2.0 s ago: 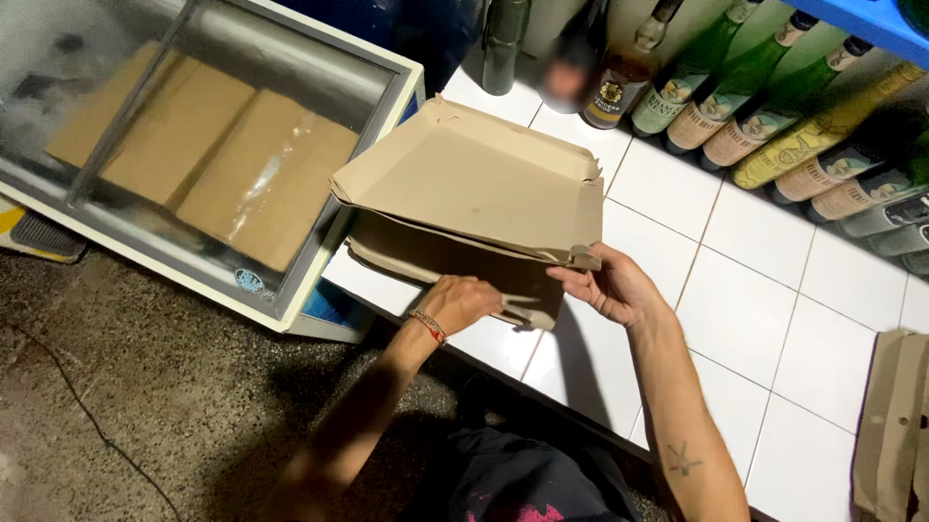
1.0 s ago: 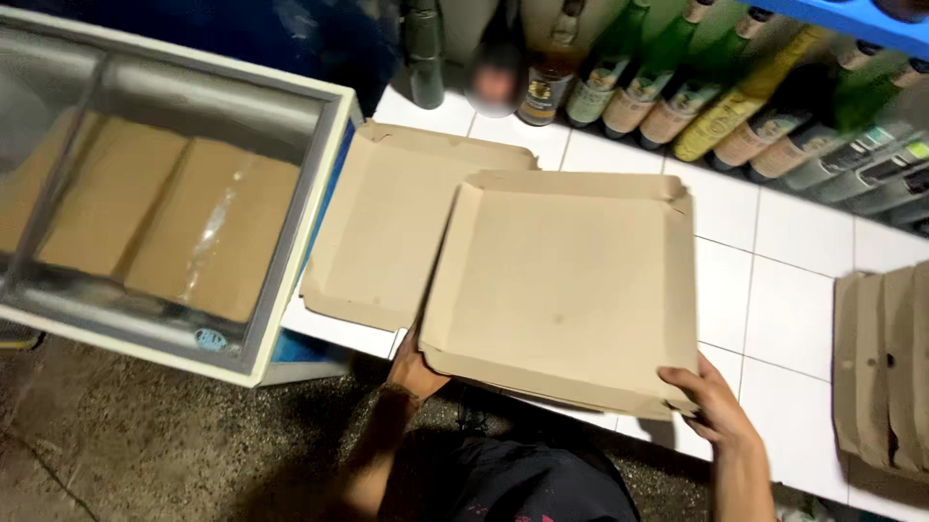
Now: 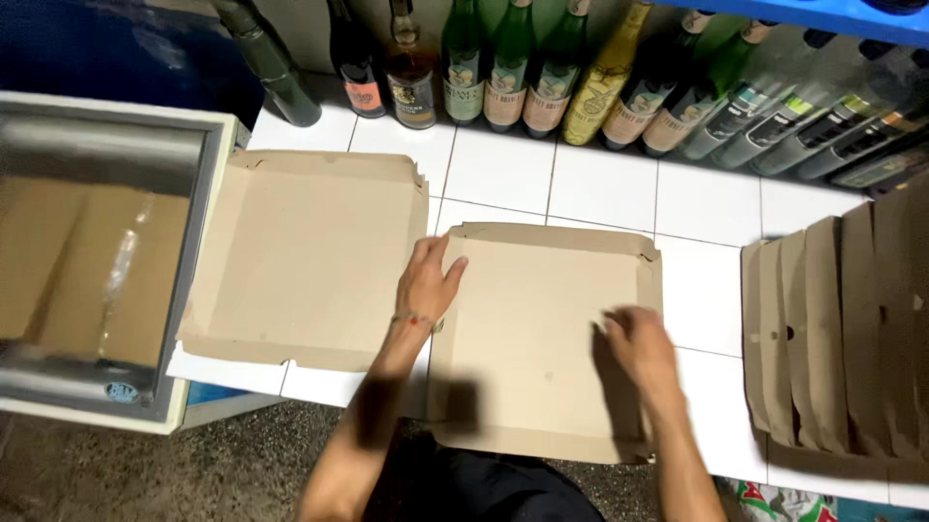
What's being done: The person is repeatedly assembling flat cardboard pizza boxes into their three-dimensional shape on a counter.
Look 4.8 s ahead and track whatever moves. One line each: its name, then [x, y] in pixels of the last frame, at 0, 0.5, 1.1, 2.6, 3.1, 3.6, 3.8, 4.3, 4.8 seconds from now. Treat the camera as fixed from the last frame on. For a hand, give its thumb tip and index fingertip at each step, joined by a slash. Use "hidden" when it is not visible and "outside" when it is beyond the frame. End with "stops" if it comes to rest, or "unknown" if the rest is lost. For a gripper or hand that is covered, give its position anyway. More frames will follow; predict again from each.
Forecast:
cardboard pizza box base: [546, 339] [547, 336] [548, 340] [546, 355] [551, 359] [540, 360] stops
left hand: [463, 261]/[447, 238] [469, 245]/[468, 217] [461, 239]/[462, 234] [461, 252]/[478, 248] [475, 264]/[486, 256] [458, 265]/[475, 252] [498, 262]/[506, 246] [601, 269]/[618, 253] [623, 264]/[623, 263]
right hand: [605, 321]/[617, 312] [508, 269]/[515, 220] [509, 259]/[508, 237] [508, 258]/[507, 256] [505, 264]/[498, 259] [568, 277]/[566, 262] [654, 301]/[673, 282] [647, 298]/[662, 275] [649, 305]/[661, 283]

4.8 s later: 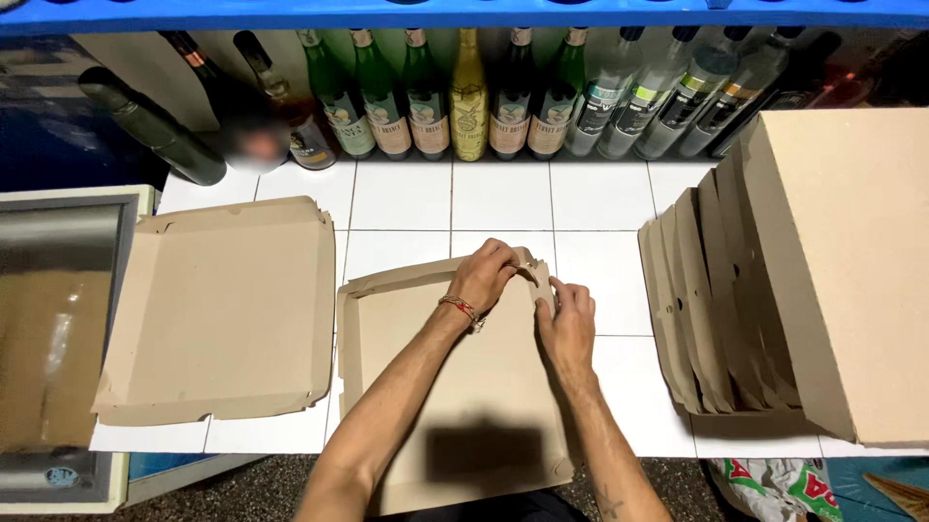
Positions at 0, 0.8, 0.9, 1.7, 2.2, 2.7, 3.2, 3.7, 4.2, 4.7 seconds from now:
cardboard pizza box base: [453, 380] [426, 391] [425, 392] [436, 393] [440, 392] [439, 393] [444, 392] [476, 301] [477, 291] [451, 331]
left hand: [514, 269]/[514, 267] [496, 252]/[491, 253] [491, 253]/[487, 254] [498, 273]/[505, 273] [503, 253]/[501, 256] [496, 278]/[512, 282] [505, 271]/[519, 268] [374, 441]/[392, 441] [431, 391]/[420, 357] [347, 365]/[342, 335]
right hand: [542, 303]/[552, 281] [507, 312]/[502, 292] [504, 321]/[497, 295] [523, 310]/[518, 294] [523, 306]/[519, 296] [522, 310]/[516, 300] [519, 323]/[521, 312] [575, 296]/[586, 303] [499, 383]/[489, 414] [507, 495]/[542, 515]

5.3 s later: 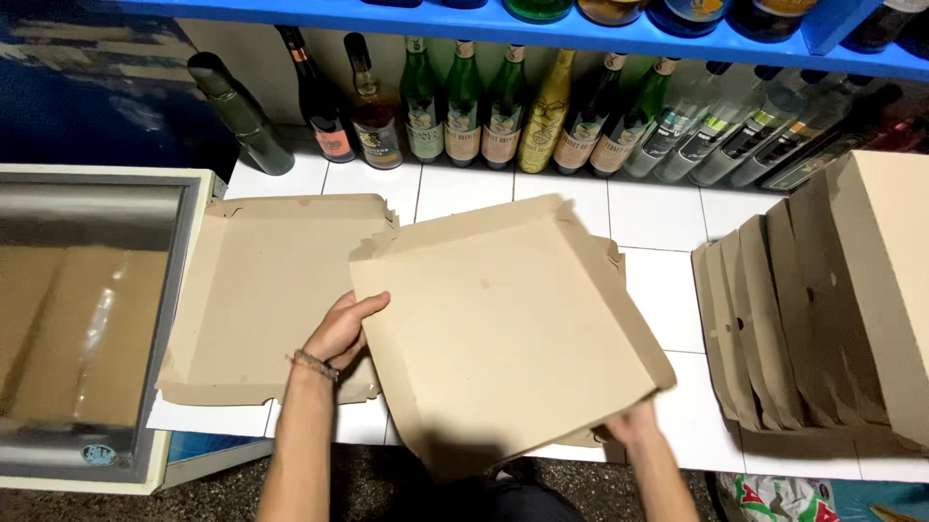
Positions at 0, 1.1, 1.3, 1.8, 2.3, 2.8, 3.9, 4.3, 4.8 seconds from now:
cardboard pizza box base: [508, 334] [536, 352] [536, 353] [533, 354] [535, 363] [548, 364] [551, 368] [546, 382] [540, 383]
left hand: [386, 297]/[390, 292] [448, 254]/[453, 250] [452, 241]/[462, 254] [456, 249]/[463, 231] [461, 259]/[474, 246] [457, 271]/[479, 247] [604, 263]/[639, 235] [612, 269]/[635, 269] [605, 279]/[631, 287]
right hand: [664, 370]/[638, 389] [506, 262]/[500, 245] [504, 259]/[498, 248] [508, 265]/[496, 254] [514, 274]/[497, 255] [512, 266]/[506, 244] [645, 301]/[641, 283] [637, 308]/[632, 290] [639, 302]/[635, 289]

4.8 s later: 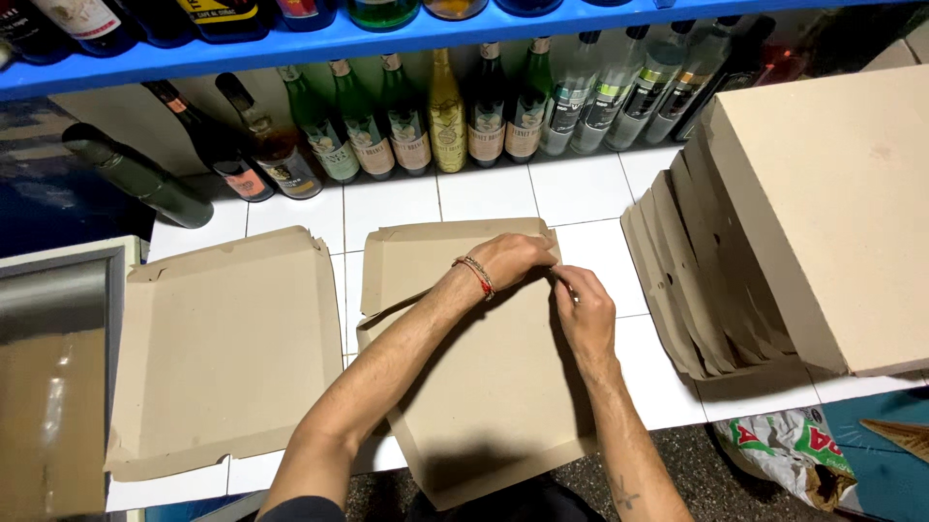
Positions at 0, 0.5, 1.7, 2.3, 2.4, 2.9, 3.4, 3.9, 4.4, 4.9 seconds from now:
cardboard pizza box base: [483, 380] [484, 377] [519, 363] [427, 248] stops
notched cardboard pizza box lid: [414, 261] [414, 261] [308, 335] [74, 375] [39, 383] [387, 348] [492, 352] [482, 349] [485, 368] [480, 377]
left hand: [530, 263]/[556, 266] [501, 263]/[518, 241] [224, 366]/[213, 349] outside outside [219, 390]/[208, 360] [383, 316]/[380, 330] [386, 297]/[387, 282] [393, 309]/[393, 289] [359, 277]/[365, 259]
right hand: [560, 280]/[554, 268] [549, 307]/[552, 293] [619, 318]/[650, 315] [543, 294]/[574, 276] [516, 295]/[541, 276] [577, 318]/[540, 332] [589, 333]/[587, 314] [578, 297]/[600, 272] [417, 252]/[414, 239] [414, 272]/[409, 260]

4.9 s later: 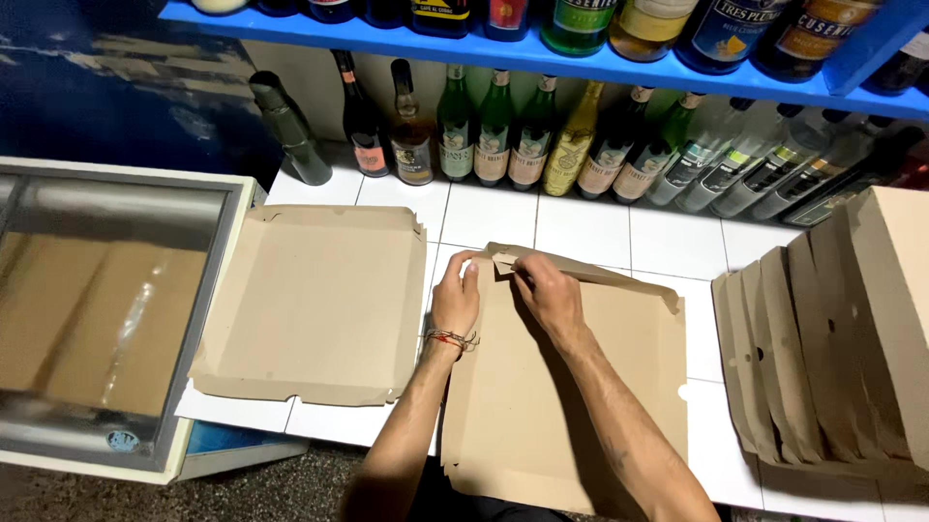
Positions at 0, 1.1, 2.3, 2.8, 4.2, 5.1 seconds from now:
notched cardboard pizza box lid: [566, 391] [591, 387] [590, 385] [587, 395] [582, 389] [562, 282]
left hand: [471, 267]/[478, 254] [492, 282]/[506, 273] [535, 281]/[555, 261] [658, 270]/[657, 266] [641, 288]/[653, 273] [529, 410]/[521, 430]
right hand: [516, 278]/[516, 265] [518, 286]/[514, 265] [686, 306]/[696, 281] [687, 313]/[682, 294] [661, 321]/[661, 304] [651, 367]/[653, 360]

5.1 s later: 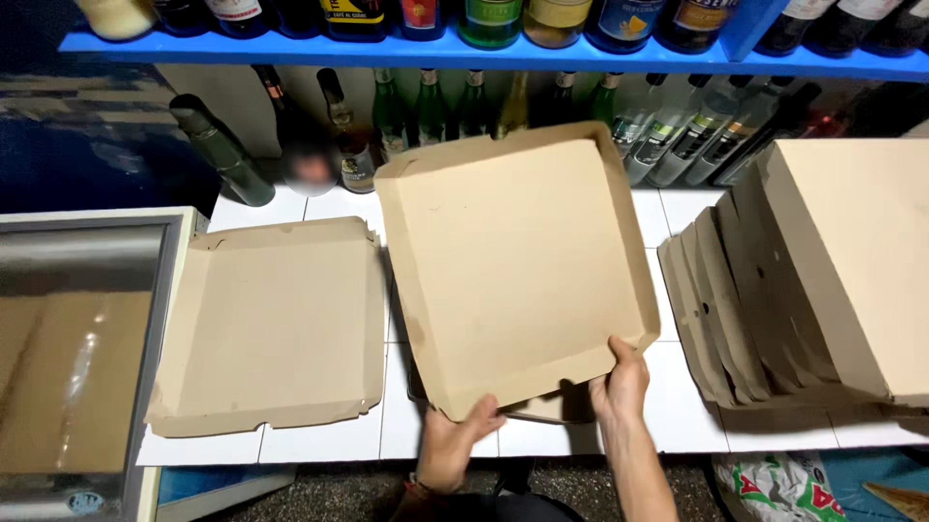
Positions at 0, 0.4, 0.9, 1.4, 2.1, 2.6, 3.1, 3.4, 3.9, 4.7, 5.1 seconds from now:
notched cardboard pizza box lid: [515, 268] [533, 329] [531, 335] [518, 346] [527, 356] [532, 362] [543, 364] [547, 363] [527, 361] [539, 369] [541, 375]
left hand: [498, 397]/[494, 418] [440, 381]/[412, 350] [418, 303]/[411, 287] [422, 269]/[432, 258] [419, 261]/[430, 268] [432, 271]/[444, 254] [447, 273]/[460, 257] [451, 272]/[460, 253] [427, 276]/[437, 263] [581, 256]/[594, 224] [588, 241]/[595, 236]
right hand: [610, 338]/[611, 331] [612, 427]/[612, 435] [584, 432]/[582, 416] [561, 428]/[556, 428] [464, 263]/[458, 254] [479, 271]/[471, 263] [476, 268]/[472, 253] [477, 274]/[466, 252] [589, 285]/[601, 274] [620, 285]/[619, 267] [615, 295]/[606, 276]

